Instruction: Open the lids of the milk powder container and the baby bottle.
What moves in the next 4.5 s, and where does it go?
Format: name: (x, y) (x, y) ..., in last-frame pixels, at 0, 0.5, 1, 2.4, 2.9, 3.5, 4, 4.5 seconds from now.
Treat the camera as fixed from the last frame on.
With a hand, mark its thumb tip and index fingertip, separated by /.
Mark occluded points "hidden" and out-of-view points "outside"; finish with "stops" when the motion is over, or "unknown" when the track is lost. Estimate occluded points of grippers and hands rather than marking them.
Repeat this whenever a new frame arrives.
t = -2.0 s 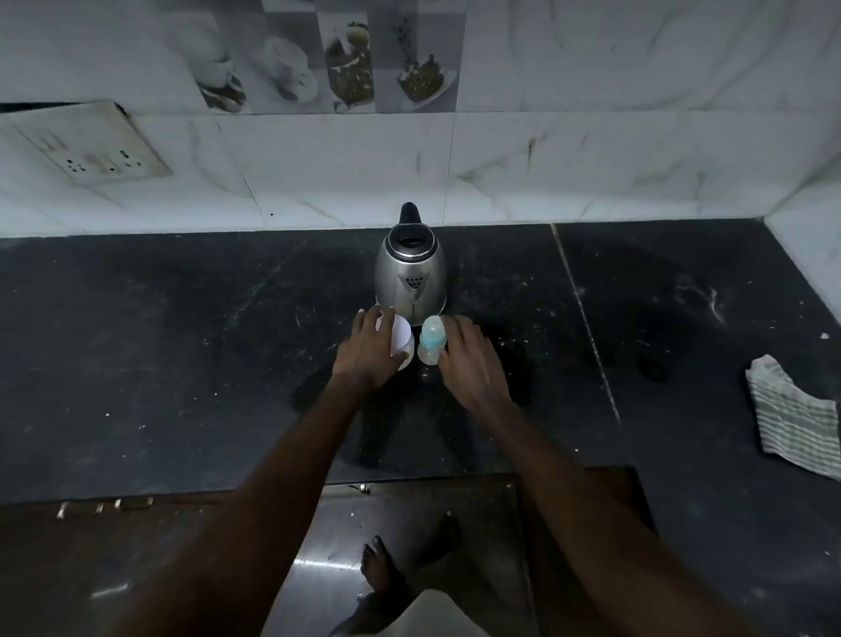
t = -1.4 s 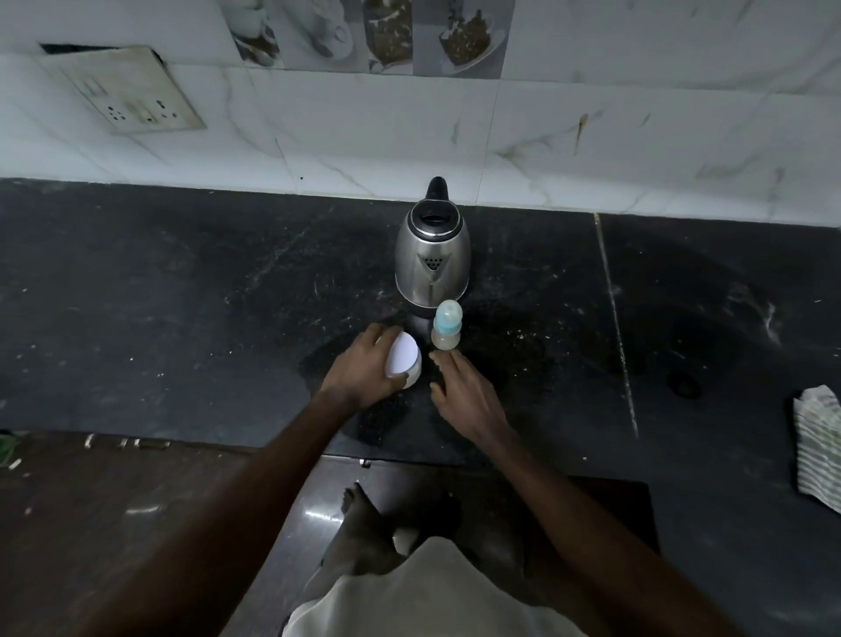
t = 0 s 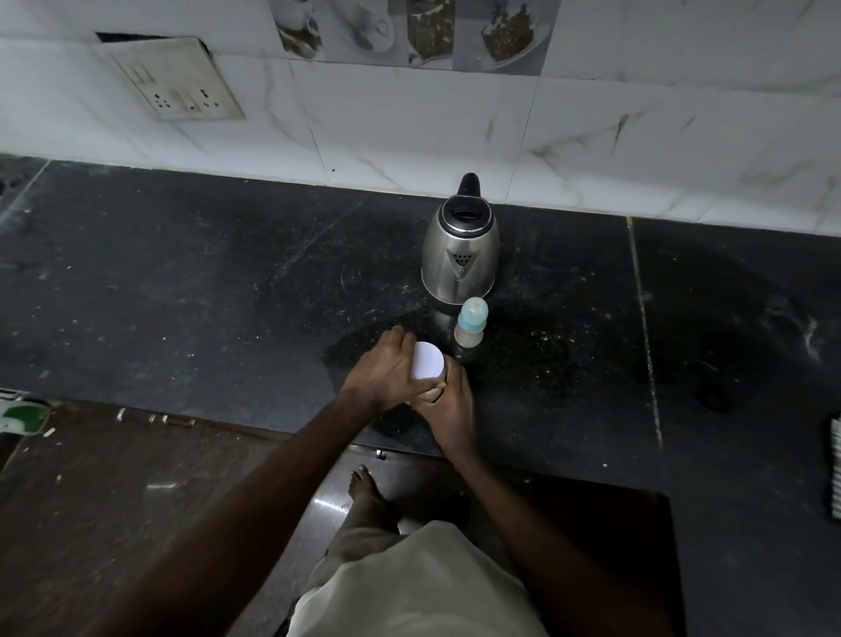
milk powder jar: (431, 390) (439, 385) (440, 380) (432, 362) stops
round lavender lid: (424, 361) (431, 366) (434, 362) (387, 351) stops
clear baby bottle: (468, 334) (468, 334) (468, 334) (474, 344) (484, 361) (495, 381) (492, 387) (492, 392)
clear bottle cap: (474, 310) (474, 310) (474, 310) (475, 321) (488, 344) (499, 364) stops
blue bottle ring with nipple: (472, 322) (472, 322) (472, 322) (473, 332) (486, 354) hidden hidden (495, 381)
left hand: (439, 381)/(410, 349) (438, 394)/(445, 334) (444, 381)/(430, 344) (474, 341)/(466, 307) (485, 370)/(480, 336) (489, 378)/(493, 363) (493, 385)/(490, 365) (489, 388)/(491, 360)
right hand: (405, 401)/(441, 360) (415, 395)/(445, 360) (404, 400)/(445, 361) (470, 339)/(477, 311) (482, 363)/(494, 336) (493, 379)/(498, 350) (493, 386)/(495, 357) (515, 378)/(496, 353)

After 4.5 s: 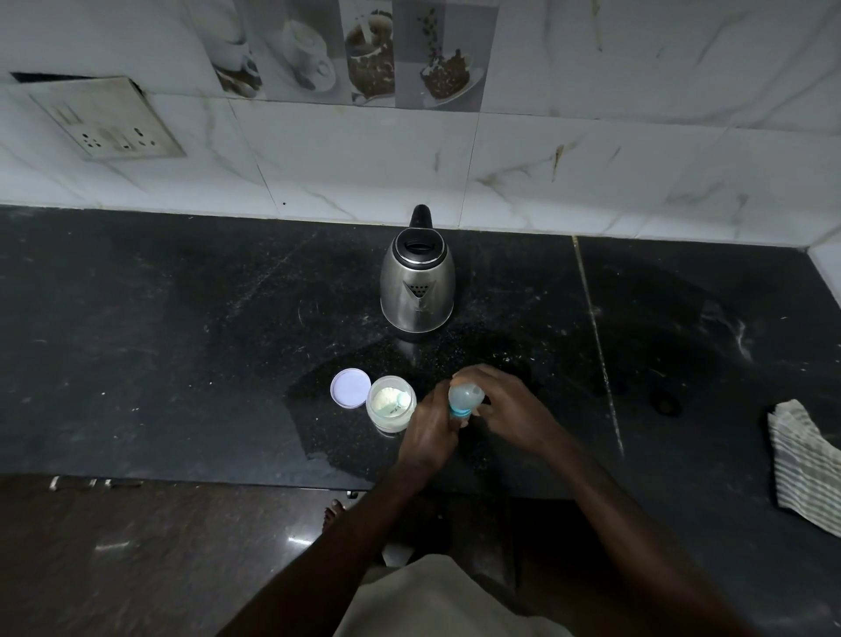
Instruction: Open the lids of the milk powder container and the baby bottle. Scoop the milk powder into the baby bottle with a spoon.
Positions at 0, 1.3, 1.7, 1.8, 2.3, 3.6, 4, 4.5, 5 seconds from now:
clear bottle cap: (465, 395) hidden hidden hidden hidden (501, 412) stops
blue bottle ring with nipple: (461, 410) (462, 399) (458, 399) (458, 399) (457, 397) (543, 408) (532, 416) stops
left hand: (455, 418)/(455, 389) (463, 416)/(462, 394) (455, 421)/(461, 392) (454, 420)/(461, 393) (458, 418)/(463, 393) (459, 420)/(460, 392) (458, 421)/(458, 390) (444, 431)/(453, 360) (387, 434)/(363, 375)
right hand: (480, 406)/(459, 382) (461, 408)/(466, 364) (460, 422)/(462, 400) (460, 411)/(455, 386) (457, 411)/(452, 354) (540, 426)/(556, 394) (535, 432)/(536, 404) (540, 414)/(540, 370) (414, 388)/(401, 380)

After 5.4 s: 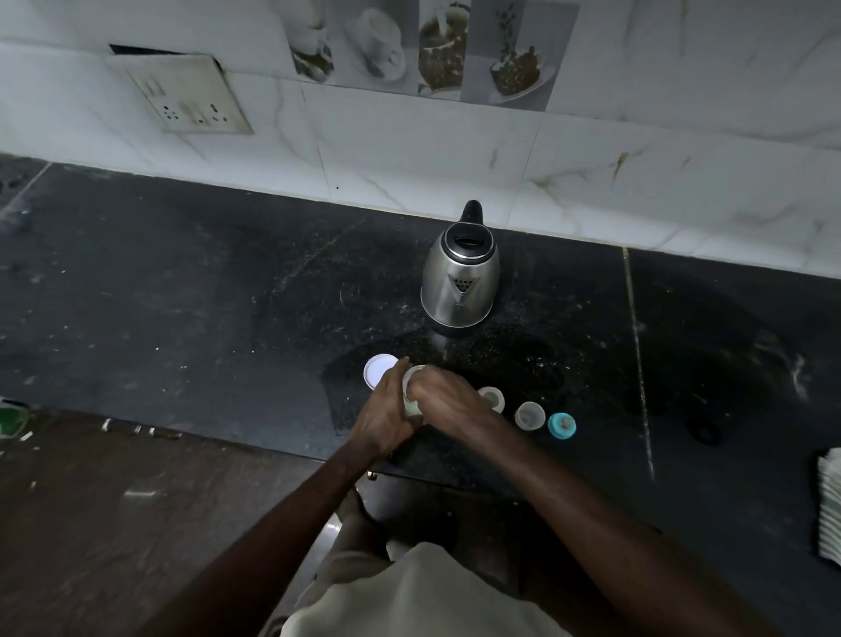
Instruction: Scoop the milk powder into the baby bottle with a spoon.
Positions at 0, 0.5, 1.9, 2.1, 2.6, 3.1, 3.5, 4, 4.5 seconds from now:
milk powder jar: (413, 393) (422, 396) (424, 396) (423, 395) (423, 392) (425, 393) (428, 393) stops
left hand: (430, 419)/(403, 359) (426, 423)/(421, 377) (426, 421)/(428, 374) (428, 420)/(426, 371) (424, 422)/(421, 370) (421, 426)/(420, 369) (420, 425)/(421, 368) (431, 418)/(430, 374) (431, 420)/(432, 375)
right hand: (423, 395)/(420, 385) (421, 394)/(417, 379) (444, 409)/(434, 378) (443, 406)/(434, 374) (440, 394)/(430, 384) (443, 390)/(437, 390) (451, 387)/(439, 387) (444, 398)/(440, 401) (445, 396)/(441, 412)

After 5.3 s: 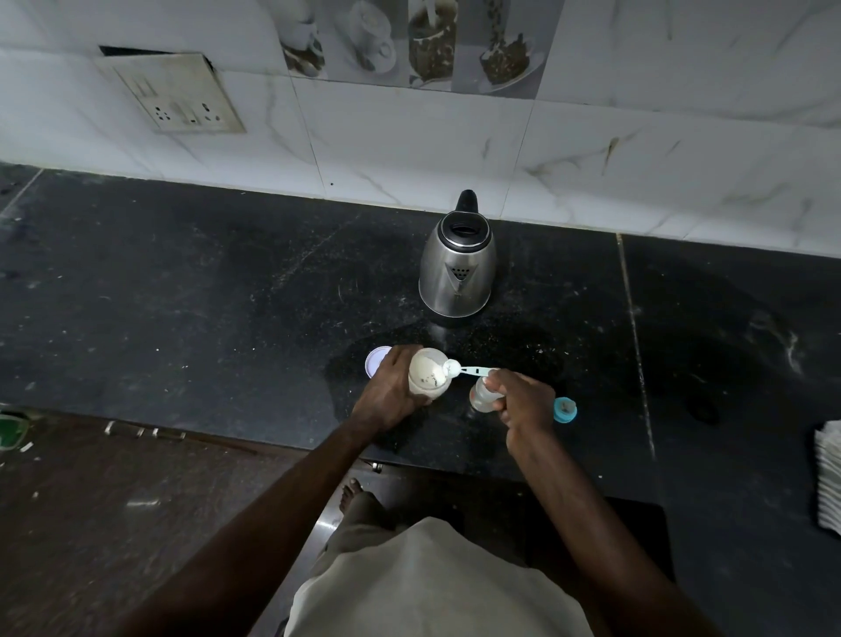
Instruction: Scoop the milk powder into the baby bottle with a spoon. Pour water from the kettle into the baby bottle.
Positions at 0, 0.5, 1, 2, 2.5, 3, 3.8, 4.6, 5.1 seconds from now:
pale green measuring spoon: (467, 370) (520, 377) (512, 383) (504, 395) (505, 391) (523, 360) (425, 366) (421, 376) (421, 376)
left hand: (428, 404)/(419, 350) (471, 399)/(477, 335) (497, 395)/(484, 338) (497, 402)/(483, 345) (496, 400)/(483, 345) (495, 390)/(479, 330) (397, 348)/(396, 326) (462, 287)/(427, 236) (463, 295)/(441, 232)
right hand: (491, 380)/(489, 380) (547, 381)/(543, 379) (533, 387)/(530, 380) (524, 417)/(518, 398) (529, 405)/(525, 390) (547, 372)/(546, 366) (440, 357)/(438, 359) (509, 219)/(505, 223) (459, 191)/(465, 215)

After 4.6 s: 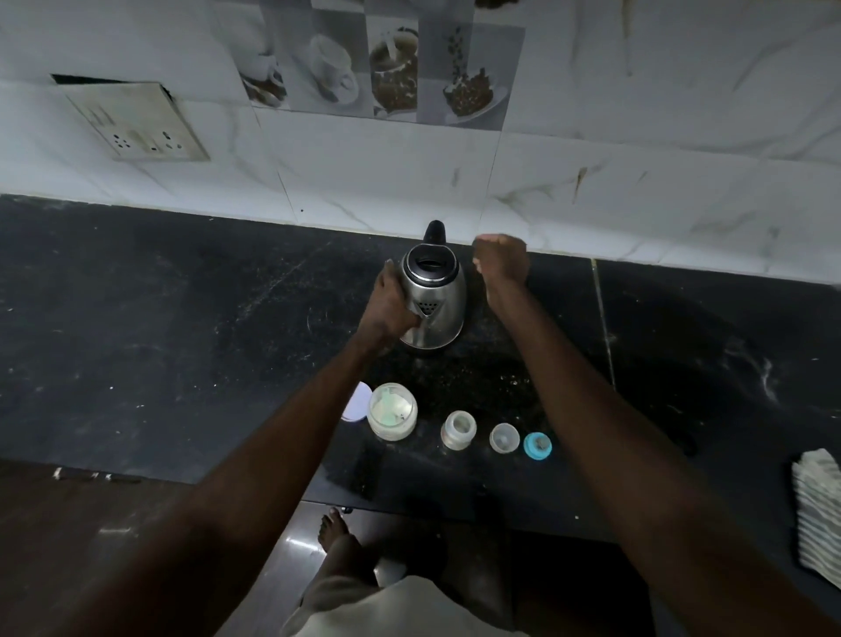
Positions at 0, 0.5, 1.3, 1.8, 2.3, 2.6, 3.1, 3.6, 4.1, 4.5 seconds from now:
steel electric kettle: (432, 293) (431, 292) (477, 318) (476, 336) stops
left hand: (429, 323)/(393, 269) (430, 331)/(408, 265) (467, 360)/(445, 289) (466, 379)/(447, 309) (464, 381)/(444, 315) stops
right hand: (476, 253)/(471, 258) (425, 224)/(431, 248) (484, 265)/(480, 287) (487, 292)/(484, 311) (483, 300)/(484, 317) (484, 308)/(482, 317) (481, 311)/(479, 317) (485, 312)/(483, 314) stops

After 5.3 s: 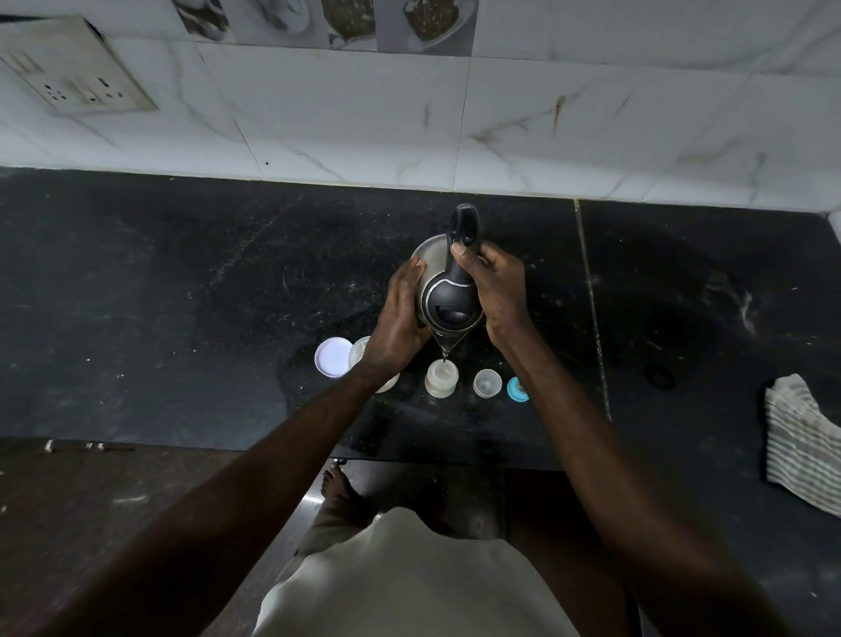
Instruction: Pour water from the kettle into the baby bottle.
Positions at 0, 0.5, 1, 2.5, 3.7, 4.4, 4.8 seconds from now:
steel electric kettle: (449, 286) (449, 286) (444, 279) (422, 258) (415, 241) stops
left hand: (442, 323)/(416, 267) (441, 323)/(416, 266) (434, 321)/(407, 255) (411, 294)/(402, 227) (404, 274)/(391, 209) (401, 287)/(366, 233) (440, 399)/(448, 336)
right hand: (455, 250)/(454, 253) (454, 250)/(455, 249) (449, 224)/(449, 253) (422, 190)/(425, 210) (420, 172)/(420, 198) (466, 195)/(459, 215) (499, 346)/(494, 335)

